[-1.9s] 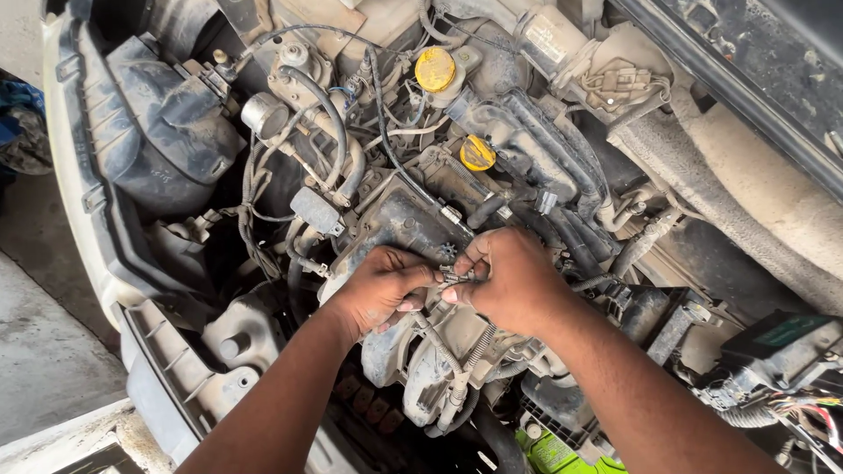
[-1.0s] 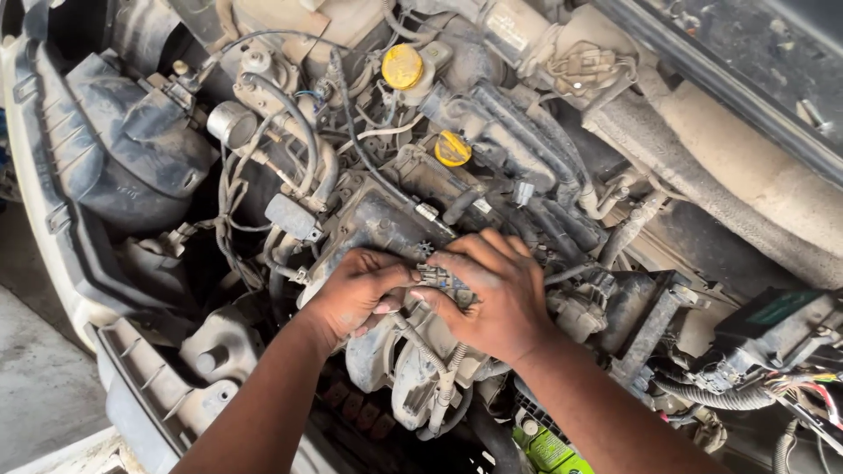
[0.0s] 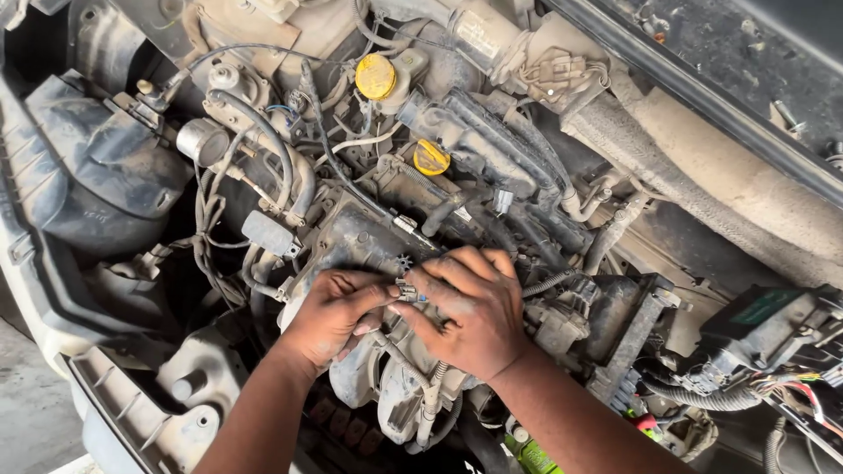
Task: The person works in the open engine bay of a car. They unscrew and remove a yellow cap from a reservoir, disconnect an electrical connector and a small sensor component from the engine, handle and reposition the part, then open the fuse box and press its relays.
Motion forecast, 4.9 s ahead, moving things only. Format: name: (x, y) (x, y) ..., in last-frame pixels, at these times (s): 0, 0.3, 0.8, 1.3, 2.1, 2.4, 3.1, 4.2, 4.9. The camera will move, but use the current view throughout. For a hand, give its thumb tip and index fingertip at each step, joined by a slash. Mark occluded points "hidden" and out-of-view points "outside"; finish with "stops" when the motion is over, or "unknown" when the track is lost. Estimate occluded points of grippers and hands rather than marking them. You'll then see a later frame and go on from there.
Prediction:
grey electrical connector with blue seal: (407, 292) (407, 292) (407, 295) (397, 294) (380, 278) (370, 274) (379, 284) (374, 290) (376, 290)
left hand: (393, 290)/(401, 299) (396, 293)/(402, 301) (393, 294)/(404, 297) (390, 292)/(403, 294) (355, 286)/(375, 282) (367, 292)/(377, 270) (398, 297)/(369, 272) (383, 293)/(369, 271) (392, 290)/(374, 276)
right hand: (398, 305)/(414, 277) (397, 309)/(411, 277) (402, 308)/(401, 278) (397, 304)/(393, 283) (400, 317)/(410, 250) (402, 315)/(411, 249) (399, 316)/(402, 251) (399, 304)/(400, 279) (399, 291)/(400, 277)

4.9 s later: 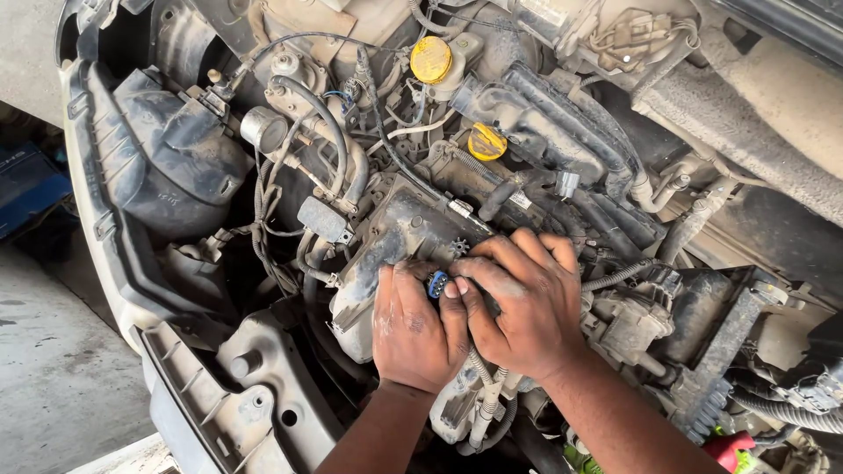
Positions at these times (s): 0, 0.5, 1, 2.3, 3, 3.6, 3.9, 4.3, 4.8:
grey electrical connector with blue seal: (436, 283) (444, 279) (447, 280) (463, 275) (459, 274) (464, 280) stops
left hand: (454, 283)/(433, 268) (461, 287)/(428, 266) (450, 296)/(433, 264) (456, 283)/(449, 260) (462, 289)/(434, 260) (453, 290)/(447, 277) (445, 289)/(443, 291) (442, 293)/(447, 287) (417, 314)/(445, 305)
right hand: (462, 283)/(463, 269) (452, 286)/(466, 264) (467, 283)/(467, 265) (475, 299)/(474, 252) (472, 295)/(474, 252) (470, 296)/(474, 253) (466, 295)/(475, 254) (465, 295)/(473, 259) (432, 293)/(470, 264)

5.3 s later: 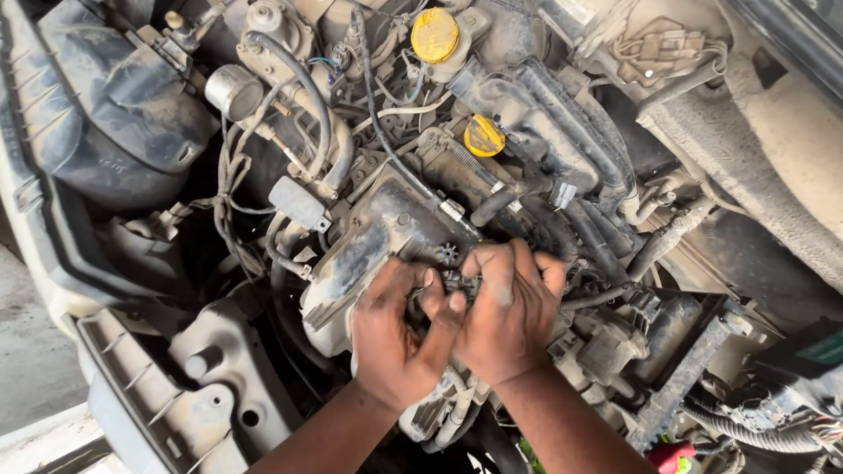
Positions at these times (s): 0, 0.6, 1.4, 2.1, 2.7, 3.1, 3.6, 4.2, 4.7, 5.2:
grey electrical connector with blue seal: (450, 279) (454, 273) (443, 265) (463, 237) hidden hidden hidden hidden hidden hidden
left hand: (459, 295)/(436, 286) (442, 293)/(438, 268) (366, 148)/(370, 124) (457, 141)/(454, 82) (477, 154)/(482, 107) (461, 225)/(444, 194) (425, 310)/(424, 309) (399, 324)/(384, 349) (412, 330)/(394, 332) (409, 359)/(400, 360)
right hand: (430, 279)/(472, 259) (436, 277)/(475, 256) (463, 256)/(475, 240) (447, 268)/(475, 225) (443, 266)/(463, 224) (453, 282)/(474, 235) (444, 258)/(455, 250) (436, 262)/(453, 250) (430, 261)/(453, 247) (431, 254)/(452, 242)

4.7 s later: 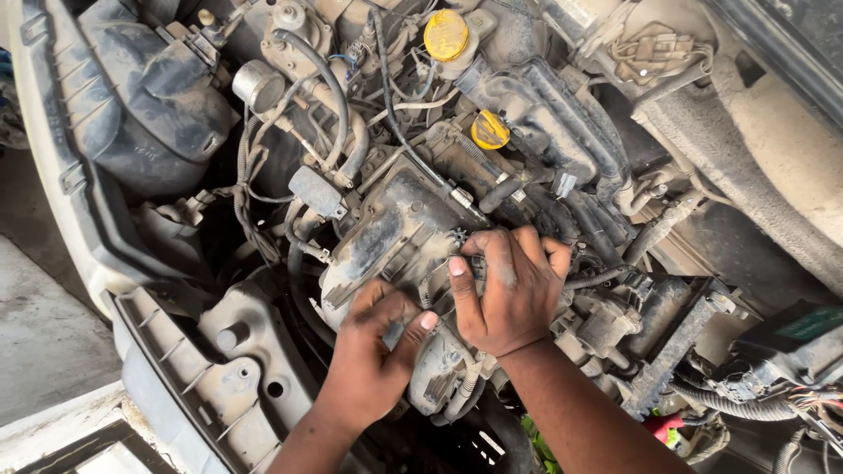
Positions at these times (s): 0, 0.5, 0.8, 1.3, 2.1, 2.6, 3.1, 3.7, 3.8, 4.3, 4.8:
left hand: (433, 321)/(415, 323) (434, 347)/(425, 348) (444, 426)/(440, 430) (421, 248)/(390, 211) (426, 254)/(405, 213) (420, 256)/(401, 212) (419, 251)/(397, 211) (407, 249)/(390, 215) (398, 250)/(383, 220) (401, 247)/(382, 217) (399, 248)/(381, 212)
right hand: (452, 257)/(470, 244) (452, 251)/(469, 240) (452, 254)/(467, 241) (460, 255)/(470, 242) (548, 248)/(551, 234) (615, 227)/(601, 224) (600, 224)/(594, 228) (604, 244)/(590, 239) (613, 254)/(588, 233) (585, 251)/(579, 236) (574, 261)/(573, 249)

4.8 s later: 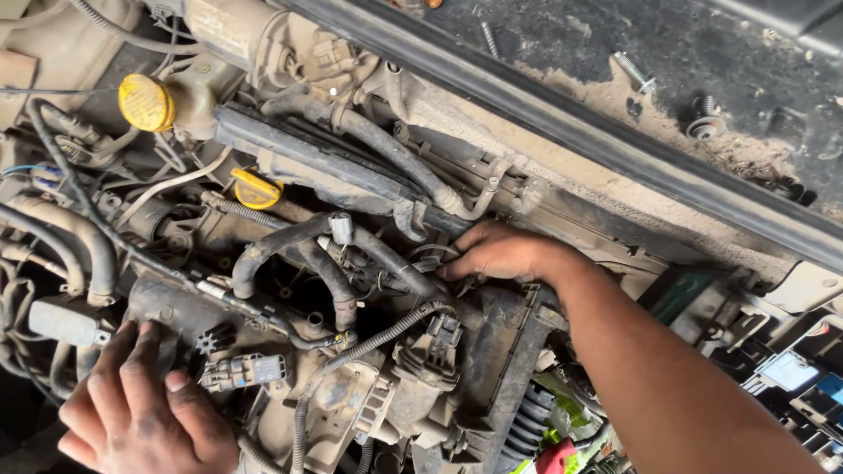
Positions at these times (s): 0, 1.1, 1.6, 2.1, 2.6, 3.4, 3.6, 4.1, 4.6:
left hand: (177, 384)/(151, 344) (178, 383)/(138, 333) (185, 382)/(138, 334) (194, 372)/(161, 336) (307, 310)/(280, 306) (475, 258)/(480, 259) (470, 261)/(477, 258) (469, 276)/(482, 263) (464, 282)/(476, 252)
right hand: (444, 277)/(454, 255) (462, 241)/(460, 246) (454, 262)/(454, 238) (449, 279)/(454, 267) (437, 264)/(457, 243) (522, 223)/(496, 216) (529, 227)/(500, 214) (517, 218)/(495, 217) (514, 221)/(500, 220)

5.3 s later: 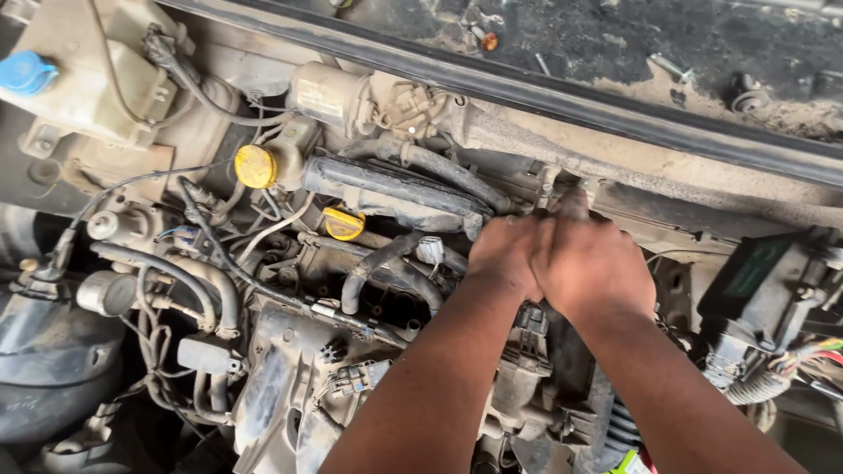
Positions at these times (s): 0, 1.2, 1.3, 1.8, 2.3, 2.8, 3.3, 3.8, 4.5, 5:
left hand: (539, 283)/(535, 261) (559, 239)/(540, 242) (562, 233)/(539, 242) (562, 233)/(539, 244) (554, 232)/(536, 243) (549, 262)/(544, 259) (545, 271)/(535, 271) (554, 257)/(531, 262) (557, 249)/(530, 255) (543, 246)/(503, 254)
right hand: (546, 223)/(577, 205) (613, 264)/(621, 246) (666, 310)/(684, 293) (690, 339)/(750, 350) (752, 322)/(745, 357) (751, 328)/(739, 364) (748, 326)/(731, 357) (750, 332)/(737, 361) (763, 334)/(757, 366) outside

